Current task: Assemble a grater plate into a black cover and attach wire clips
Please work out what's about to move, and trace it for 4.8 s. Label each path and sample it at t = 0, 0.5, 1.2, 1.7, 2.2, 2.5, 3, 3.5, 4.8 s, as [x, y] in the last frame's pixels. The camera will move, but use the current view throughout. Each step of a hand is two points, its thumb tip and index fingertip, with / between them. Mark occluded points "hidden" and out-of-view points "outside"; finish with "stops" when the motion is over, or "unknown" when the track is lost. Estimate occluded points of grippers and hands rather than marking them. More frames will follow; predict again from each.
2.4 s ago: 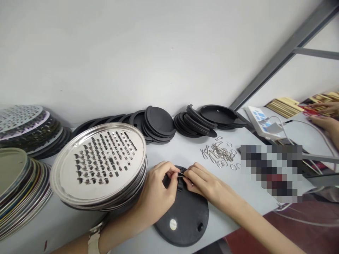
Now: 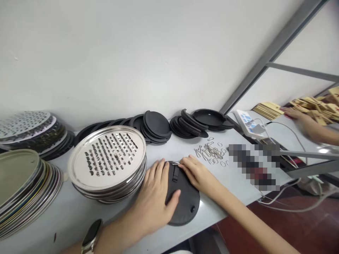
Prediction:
black oval plastic cover: [175, 195] [178, 194] [180, 202] [180, 204] stops
small metal wire clip: [176, 163] [181, 164] [181, 172] [184, 185] [185, 182] [186, 182] [188, 180] [184, 177] [181, 173]
left hand: [177, 192]/[171, 165] [182, 231]/[172, 167] [183, 249]/[176, 172] [182, 179]/[186, 183] [184, 180]/[184, 178] [184, 179]/[185, 179] [181, 179]/[187, 181] [181, 176]/[184, 178] [177, 171]/[181, 174]
right hand: [181, 165]/[182, 172] [186, 168]/[187, 171] [186, 174]/[190, 180] [190, 182]/[196, 193] [191, 186]/[181, 180] [190, 186]/[182, 181] [188, 187]/[181, 178] [188, 184]/[180, 176] [185, 178]/[179, 174]

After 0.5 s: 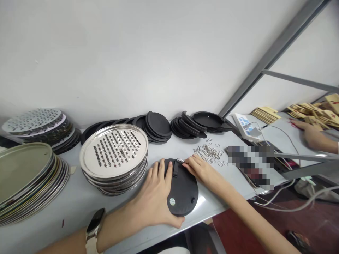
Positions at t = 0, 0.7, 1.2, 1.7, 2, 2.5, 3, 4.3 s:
black oval plastic cover: [177, 188] [178, 195] stops
small metal wire clip: [181, 162] [180, 168] [183, 179] [183, 177] [184, 176] [186, 175] [182, 172] [180, 168]
left hand: [179, 221]/[171, 164] [180, 237]/[176, 169] [181, 173]/[184, 177] [182, 174]/[183, 173] [182, 174]/[183, 174] [180, 174]/[185, 175] [180, 171]/[183, 173] [177, 167]/[180, 170]
right hand: [185, 165]/[186, 168] [185, 170]/[188, 176] [188, 176]/[193, 187] [189, 181]/[180, 174] [188, 180]/[180, 175] [186, 181]/[179, 172] [187, 178]/[179, 171] [184, 173]/[178, 170]

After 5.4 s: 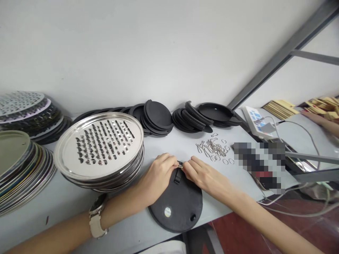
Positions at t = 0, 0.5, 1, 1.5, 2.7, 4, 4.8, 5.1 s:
black oval plastic cover: [176, 199] [177, 198] [176, 199] [175, 201] [175, 204] stops
small metal wire clip: [181, 164] [181, 165] [182, 166] [183, 168] [184, 171] [189, 177] stops
left hand: [174, 164]/[177, 172] [174, 165]/[178, 173] [174, 168]/[179, 174] [175, 168]/[178, 174] [178, 174]/[182, 178] [178, 171]/[182, 179] stops
right hand: [186, 170]/[187, 175] [185, 170]/[187, 174] [185, 170]/[187, 177] [187, 172]/[191, 181] [186, 172]/[191, 176] [183, 176]/[184, 176] [183, 175]/[185, 176] [184, 175]/[187, 176]

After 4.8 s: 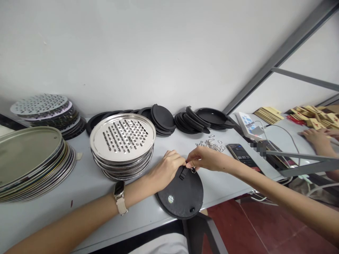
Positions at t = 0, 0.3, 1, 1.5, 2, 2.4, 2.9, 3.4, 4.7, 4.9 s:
black oval plastic cover: [180, 191] [180, 191] [181, 190] [180, 191] [180, 191] [179, 191] [179, 191] [181, 192] [175, 178] [177, 177]
small metal wire clip: [192, 169] [192, 168] [192, 168] [192, 169] [192, 169] [192, 169] [192, 169] [192, 169] [186, 149] [186, 150]
left hand: [182, 163]/[186, 169] [181, 162]/[185, 170] [183, 164]/[186, 170] [181, 164]/[185, 172] [181, 164]/[185, 173] [181, 163]/[186, 168] [182, 164]/[185, 171] [181, 166]/[187, 174] [184, 182]/[181, 156] [179, 176]/[182, 158]
right hand: [187, 166]/[188, 168] [187, 167]/[189, 168] [188, 168]/[189, 169] [187, 168]/[189, 169] [188, 167]/[189, 169] [188, 167]/[190, 169] [188, 167]/[189, 169] [190, 167]/[187, 172] [193, 151]/[189, 145] [194, 151]/[189, 147]

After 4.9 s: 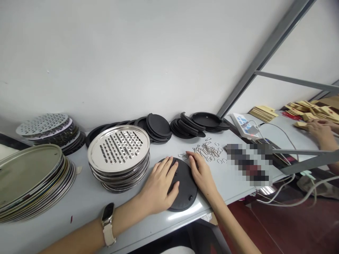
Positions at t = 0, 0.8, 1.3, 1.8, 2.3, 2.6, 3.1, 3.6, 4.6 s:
small metal wire clip: [182, 156] [181, 155] [186, 146] [176, 163] [176, 166] [178, 158] stops
left hand: [177, 183]/[179, 164] [174, 183]/[178, 174] [174, 182]/[177, 174] [173, 166]/[176, 161] [171, 163]/[173, 163] [173, 158]/[178, 159] [173, 160]/[177, 162] [173, 160]/[177, 162] [171, 159]/[175, 163]
right hand: [190, 156]/[186, 153] [182, 156]/[182, 153] [188, 146]/[188, 147] [180, 163]/[180, 161] [183, 169]/[179, 166] [183, 164]/[176, 159] [182, 163]/[178, 164] [181, 161]/[183, 167] [179, 163]/[182, 166]

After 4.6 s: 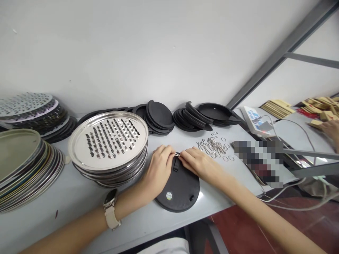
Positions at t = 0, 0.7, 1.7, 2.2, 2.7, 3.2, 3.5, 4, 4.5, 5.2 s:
small metal wire clip: [177, 154] [177, 154] [184, 160] [185, 158] [183, 156] [179, 154] [178, 155] [179, 153] [179, 154] [186, 154]
left hand: [172, 154]/[175, 159] [173, 155]/[179, 156] [173, 159]/[182, 162] [174, 157]/[183, 160] [174, 156]/[185, 158] [174, 156]/[180, 160] [176, 154]/[181, 157] [176, 153]/[180, 156] [174, 154]/[178, 159] [181, 223]/[171, 163]
right hand: [181, 159]/[183, 162] [183, 159]/[184, 161] [182, 159]/[184, 158] [181, 159]/[180, 156] [182, 158]/[176, 155] [185, 157]/[180, 157] [186, 161]/[179, 155] [186, 160]/[179, 153] [186, 157]/[175, 155] [192, 162]/[185, 155]

